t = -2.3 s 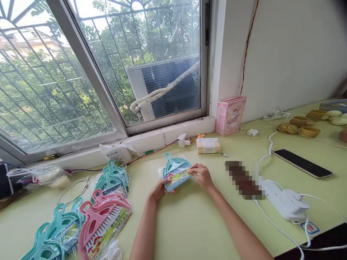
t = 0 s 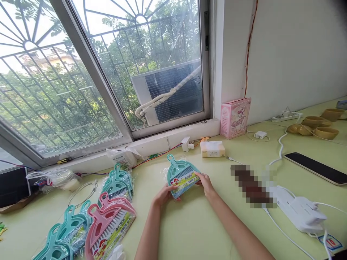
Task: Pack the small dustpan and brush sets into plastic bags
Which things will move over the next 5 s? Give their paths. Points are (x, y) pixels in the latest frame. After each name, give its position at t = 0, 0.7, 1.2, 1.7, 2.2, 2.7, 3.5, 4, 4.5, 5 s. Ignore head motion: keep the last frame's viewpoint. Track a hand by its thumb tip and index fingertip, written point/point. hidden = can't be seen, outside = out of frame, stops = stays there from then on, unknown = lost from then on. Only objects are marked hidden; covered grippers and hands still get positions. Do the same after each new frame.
teal dustpan and brush set in a bag: (182, 176) (189, 165) (187, 168) (186, 169) (182, 168) stops
left hand: (178, 187)/(180, 181) (185, 190)/(173, 167) (181, 179)/(182, 178) (178, 177)/(179, 180) (175, 175)/(171, 172) (175, 176)/(174, 177) (174, 175)/(173, 176) (173, 174)/(175, 179) (178, 177)/(177, 176) (177, 177)/(176, 178)
right hand: (194, 172)/(193, 176) (201, 169)/(200, 170) (199, 170)/(197, 172) (196, 171)/(195, 173) (194, 172)/(192, 173) (194, 171)/(192, 173) (191, 174)/(193, 174) (195, 170)/(194, 176) (197, 170)/(195, 176) (189, 175)/(192, 174)

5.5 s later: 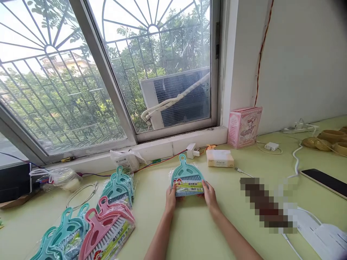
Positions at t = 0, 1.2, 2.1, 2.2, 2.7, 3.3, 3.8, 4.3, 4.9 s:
teal dustpan and brush set in a bag: (187, 178) (177, 174) (177, 170) stops
pink dustpan: (105, 230) (105, 230) (111, 237) (115, 237) (114, 242) (165, 188) (185, 181) (184, 182) (181, 183)
pink brush with white bristles: (107, 233) (107, 233) (113, 238) (117, 238) (115, 243) (166, 190) (186, 182) (185, 183) (182, 184)
yellow-green paper label card: (113, 242) (113, 242) (113, 251) (117, 251) (115, 257) (165, 206) (187, 191) (184, 191) (183, 191)
clear plastic bag: (108, 235) (108, 235) (113, 241) (116, 241) (115, 246) (165, 193) (185, 184) (183, 185) (181, 186)
left hand: (176, 182)/(180, 186) (169, 173)/(164, 170) (101, 251)/(79, 251) (105, 249)/(83, 248) (98, 248)/(78, 245) (151, 188)/(145, 185) (173, 184)/(166, 182) (172, 182)/(165, 183) (168, 182)/(161, 185)
right hand: (200, 181)/(199, 185) (194, 187)/(197, 194) (192, 196)/(193, 201) (192, 198)/(193, 202) (191, 200)/(191, 205) (191, 198)/(189, 186) (193, 195)/(187, 194) (188, 197)/(186, 198) (188, 197)/(187, 200)

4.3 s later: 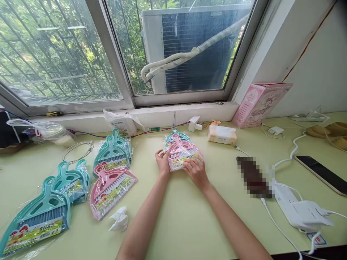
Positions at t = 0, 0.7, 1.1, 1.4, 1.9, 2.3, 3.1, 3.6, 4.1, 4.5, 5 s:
pink dustpan: (183, 152) (180, 152) (174, 150) (175, 150) (177, 149) (186, 149) (187, 154) (191, 146) (176, 149) (192, 162) (191, 164)
pink brush with white bristles: (184, 153) (181, 154) (175, 151) (176, 150) (178, 150) (186, 150) (188, 155) (193, 147) (178, 151) (192, 166) (191, 167)
yellow-green paper label card: (183, 160) (182, 160) (179, 157) (179, 156) (183, 158) (193, 158) (201, 160) (208, 155) (214, 160) (221, 160) (233, 159)
clear plastic bag: (183, 155) (180, 155) (175, 153) (176, 153) (178, 153) (184, 152) (161, 147) (166, 147) stops
left hand: (170, 150)/(162, 151) (166, 150)/(158, 152) (160, 150)/(153, 153) (160, 150)/(154, 153) (162, 151)/(157, 154) (172, 151)/(166, 150) (145, 153)/(147, 151) (172, 153)/(167, 144) (167, 149)/(167, 146) (183, 155)/(185, 150) (186, 156)/(189, 153)
right hand: (184, 165)/(182, 166) (184, 165)/(183, 167) (183, 165)/(184, 168) (185, 163)/(185, 168) (187, 159)/(186, 158) (192, 158)/(194, 156) (199, 157)/(200, 155) (202, 155)/(204, 155) (211, 155)/(208, 155) (208, 153)/(206, 151) (202, 160)/(196, 159)

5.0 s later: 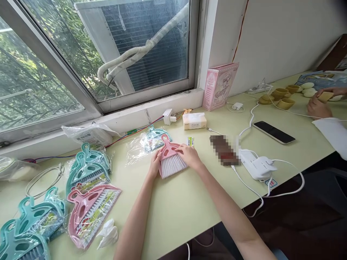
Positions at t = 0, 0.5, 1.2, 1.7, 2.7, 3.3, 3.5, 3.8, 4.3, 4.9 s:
pink dustpan: (172, 157) (172, 162) (170, 160) (169, 160) (166, 167) (164, 168) (162, 166) (152, 156) (154, 156) (170, 164)
pink brush with white bristles: (172, 160) (171, 166) (170, 164) (168, 163) (191, 163) (190, 163) (190, 164) (181, 167) (174, 168) (170, 167)
left hand: (164, 151)/(167, 147) (166, 154)/(170, 150) (163, 152)/(168, 150) (162, 152)/(165, 149) (152, 153)/(155, 153) (157, 159)/(156, 157) (153, 155)/(154, 155) (141, 151)/(141, 148) (147, 152)/(147, 147) (164, 157)/(165, 149)
right hand: (180, 151)/(175, 151) (175, 152)/(177, 155) (175, 151)/(175, 155) (174, 150)/(174, 156) (190, 143)/(190, 149) (194, 148)/(190, 149) (191, 148)/(190, 149) (179, 152)/(179, 150) (174, 151)/(173, 149) (174, 151)/(174, 146)

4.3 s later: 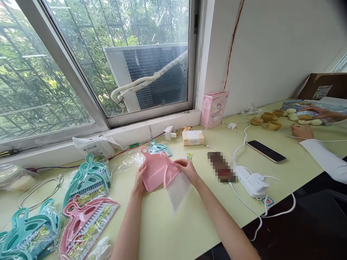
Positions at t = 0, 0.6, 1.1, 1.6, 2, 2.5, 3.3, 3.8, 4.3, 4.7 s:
pink dustpan: (155, 170) (170, 178) (170, 178) (170, 179) (171, 179) (167, 168) (163, 166) (159, 164) (162, 162) (164, 161)
pink brush with white bristles: (175, 181) (170, 181) (171, 181) (171, 182) (171, 182) (169, 170) (165, 168) (161, 166) (164, 163) (166, 162)
yellow-green paper label card: (190, 157) (190, 157) (190, 157) (190, 157) (190, 157) (189, 159) (183, 160) (173, 163) (169, 168) (167, 167)
left hand: (148, 165)/(149, 161) (165, 170)/(166, 163) (164, 169)/(167, 166) (165, 169)/(167, 170) (166, 170)/(167, 168) (163, 171)/(161, 162) (158, 166)/(155, 158) (155, 163)/(152, 158) unknown
right hand: (175, 164)/(174, 163) (174, 165)/(174, 161) (172, 166)/(171, 166) (173, 167)/(172, 169) (173, 167)/(171, 167) (188, 165)/(189, 158) (187, 164)/(186, 160) (175, 166)/(176, 166) (174, 168)/(172, 170) (170, 168)/(173, 173)

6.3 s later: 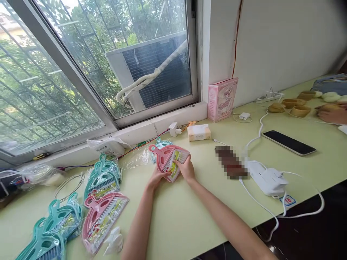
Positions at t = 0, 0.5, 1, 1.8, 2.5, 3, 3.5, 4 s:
right hand: (175, 160)/(183, 156) (180, 155)/(183, 156) (189, 149)/(187, 150) (186, 154)/(185, 151) (186, 155)/(185, 148) (187, 156)/(185, 148) (186, 156)/(188, 150) (186, 154)/(187, 155)

